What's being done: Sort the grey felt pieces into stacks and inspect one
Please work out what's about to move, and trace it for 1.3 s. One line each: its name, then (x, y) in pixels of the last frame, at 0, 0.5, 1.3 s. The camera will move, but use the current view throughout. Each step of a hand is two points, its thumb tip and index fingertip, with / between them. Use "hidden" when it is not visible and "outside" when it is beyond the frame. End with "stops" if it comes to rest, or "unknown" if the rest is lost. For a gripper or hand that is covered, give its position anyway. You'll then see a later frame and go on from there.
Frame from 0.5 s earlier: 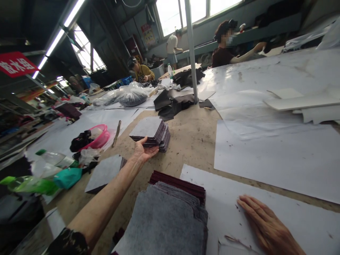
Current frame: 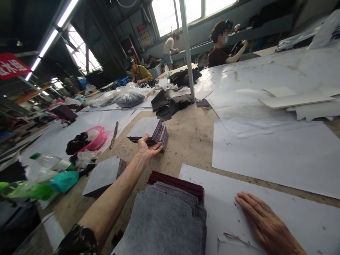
left hand: (149, 135)/(151, 139) (145, 130)/(146, 135) (141, 126)/(144, 131)

